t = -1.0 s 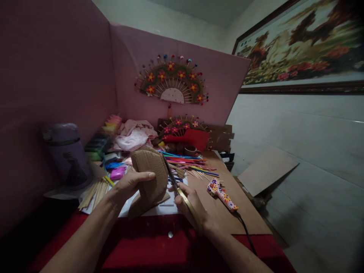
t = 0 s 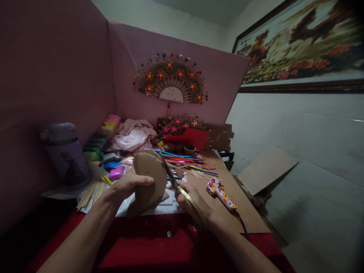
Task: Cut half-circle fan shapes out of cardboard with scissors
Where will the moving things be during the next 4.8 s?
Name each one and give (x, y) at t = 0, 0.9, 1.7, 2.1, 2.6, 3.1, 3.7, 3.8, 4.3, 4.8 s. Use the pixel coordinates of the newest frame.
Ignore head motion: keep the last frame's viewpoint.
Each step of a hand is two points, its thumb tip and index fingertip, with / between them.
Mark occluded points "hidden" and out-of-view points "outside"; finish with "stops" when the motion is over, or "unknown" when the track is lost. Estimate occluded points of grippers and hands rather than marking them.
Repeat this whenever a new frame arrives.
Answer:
gold-handled scissors: (178, 187) (177, 188) (174, 189) stops
half-circle cardboard piece: (150, 177) (150, 180) (146, 182) (144, 183) (143, 188) (142, 187) (140, 194) (140, 193) (137, 196) (137, 198)
left hand: (153, 181)/(157, 170) (151, 184)/(156, 174) (147, 187)/(155, 177) (143, 189)/(152, 179) (142, 196)/(154, 182) (140, 197)/(153, 183) (139, 205)/(152, 190) (140, 205)/(151, 191) (137, 208)/(154, 189) (137, 213)/(152, 196)
right hand: (179, 196)/(170, 191) (170, 197)/(171, 195) (170, 196)/(168, 194) (166, 199)/(167, 197) (167, 200)/(166, 193) (167, 201)/(167, 196) (167, 200)/(167, 197) (167, 200)/(168, 197) (166, 204)/(167, 200) (167, 203)/(165, 197)

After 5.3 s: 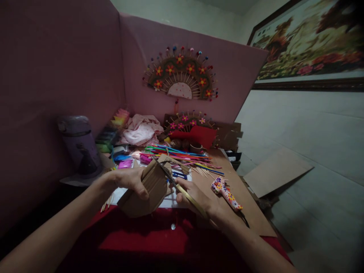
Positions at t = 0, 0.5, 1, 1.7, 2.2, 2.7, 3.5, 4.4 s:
gold-handled scissors: (177, 186) (176, 188) (176, 191) (180, 186) (194, 176) (193, 173) (182, 185) (181, 195)
half-circle cardboard piece: (145, 190) (144, 191) (142, 195) (146, 197) (162, 185) (164, 192) (151, 186) (152, 185)
left hand: (144, 202)/(159, 188) (145, 203)/(159, 189) (142, 207)/(155, 193) (143, 209)/(158, 194) (163, 195)/(171, 180) (166, 194)/(175, 182) (152, 187)/(160, 180) (153, 186)/(158, 177)
right hand: (172, 198)/(172, 192) (171, 197)/(173, 195) (167, 200)/(173, 197) (172, 194)/(175, 194) (180, 188)/(183, 174) (180, 184)/(181, 170) (183, 193)/(172, 192) (172, 208)/(172, 203)

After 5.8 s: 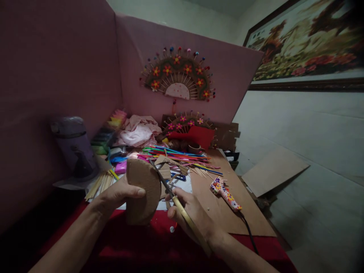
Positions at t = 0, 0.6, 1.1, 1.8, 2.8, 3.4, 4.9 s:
gold-handled scissors: (173, 197) (175, 195) (173, 202) (173, 205) (174, 206) (174, 203) (173, 209)
half-circle cardboard piece: (143, 191) (141, 193) (141, 196) (141, 198) (140, 203) (140, 204) (141, 208)
left hand: (144, 194)/(151, 183) (140, 197)/(149, 188) (140, 201)/(151, 188) (139, 204)/(151, 191) (138, 212)/(154, 194) (137, 214)/(151, 200) (137, 222)/(155, 203)
right hand: (164, 210)/(167, 204) (167, 203)/(168, 202) (166, 217)/(167, 208) (166, 221)/(170, 215) (167, 224)/(171, 215) (166, 215)/(170, 215) (164, 224)/(167, 218)

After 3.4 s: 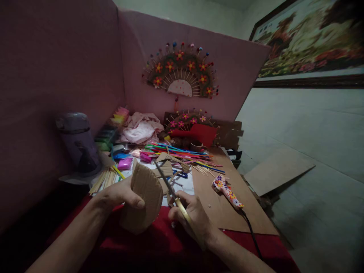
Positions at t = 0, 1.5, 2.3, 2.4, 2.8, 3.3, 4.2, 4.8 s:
gold-handled scissors: (176, 199) (175, 204) (177, 205) (177, 204) (175, 209) (190, 174) (192, 174) (178, 183)
half-circle cardboard piece: (142, 199) (143, 203) (143, 207) (142, 207) (143, 207) (159, 179) (162, 179) (160, 188)
left hand: (139, 209)/(153, 195) (139, 216)/(157, 198) (137, 222)/(158, 200) (137, 221)/(157, 201) (138, 222)/(157, 204) (161, 170)/(170, 162) (170, 179)/(170, 169) (163, 200)/(171, 181)
right hand: (167, 210)/(172, 210) (165, 219)/(169, 213) (170, 224)/(174, 214) (171, 224)/(176, 216) (168, 230)/(181, 224) (188, 175)/(174, 178) (177, 186)/(181, 169) (174, 199)/(172, 166)

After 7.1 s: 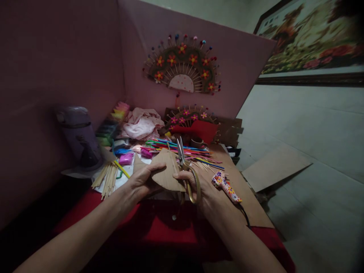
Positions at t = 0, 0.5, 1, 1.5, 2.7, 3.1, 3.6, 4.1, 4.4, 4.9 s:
gold-handled scissors: (184, 166) (185, 167) (184, 164) (188, 166) (178, 177) (171, 178) (169, 177) (169, 177) (170, 179) (170, 182)
half-circle cardboard piece: (168, 171) (169, 172) (167, 171) (168, 171) (148, 141) (143, 145) stops
left hand: (168, 166)/(169, 161) (160, 154)/(170, 160) (170, 168)/(172, 164) (175, 172)/(176, 168) (149, 143)/(149, 137) (146, 146)/(145, 141) (143, 145)/(142, 141) stops
right hand: (177, 170)/(175, 168) (181, 176)/(183, 178) (176, 178)/(177, 161) (180, 181)/(176, 158) (177, 185)/(171, 182) (165, 185)/(165, 183) (162, 184)/(165, 184) (161, 187)/(165, 185) (161, 190)/(165, 184) (164, 192)/(166, 186)

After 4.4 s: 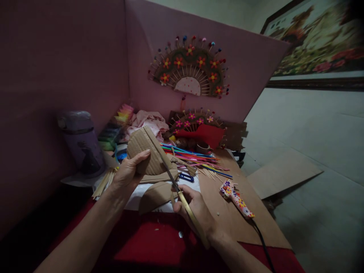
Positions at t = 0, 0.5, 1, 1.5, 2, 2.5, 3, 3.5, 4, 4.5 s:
half-circle cardboard piece: (147, 152) (147, 151) (151, 155) (151, 154) (157, 159) (157, 159) (158, 160) (159, 161) (158, 160) (161, 163)
left hand: (150, 154)/(147, 149) (150, 154)/(146, 148) (153, 157)/(150, 151) (154, 157)/(150, 151) (160, 163)/(158, 157) (161, 162)/(158, 156) (162, 162)/(158, 156) (161, 163)/(160, 157) (160, 162)/(159, 156) (163, 164)/(161, 159)
right hand: (169, 205)/(172, 196) (171, 206)/(172, 198) (173, 205)/(171, 198) (173, 204)/(173, 202) (172, 204)/(174, 199) (171, 202)/(174, 198) (182, 199)/(175, 201) (177, 202)/(174, 195) stops

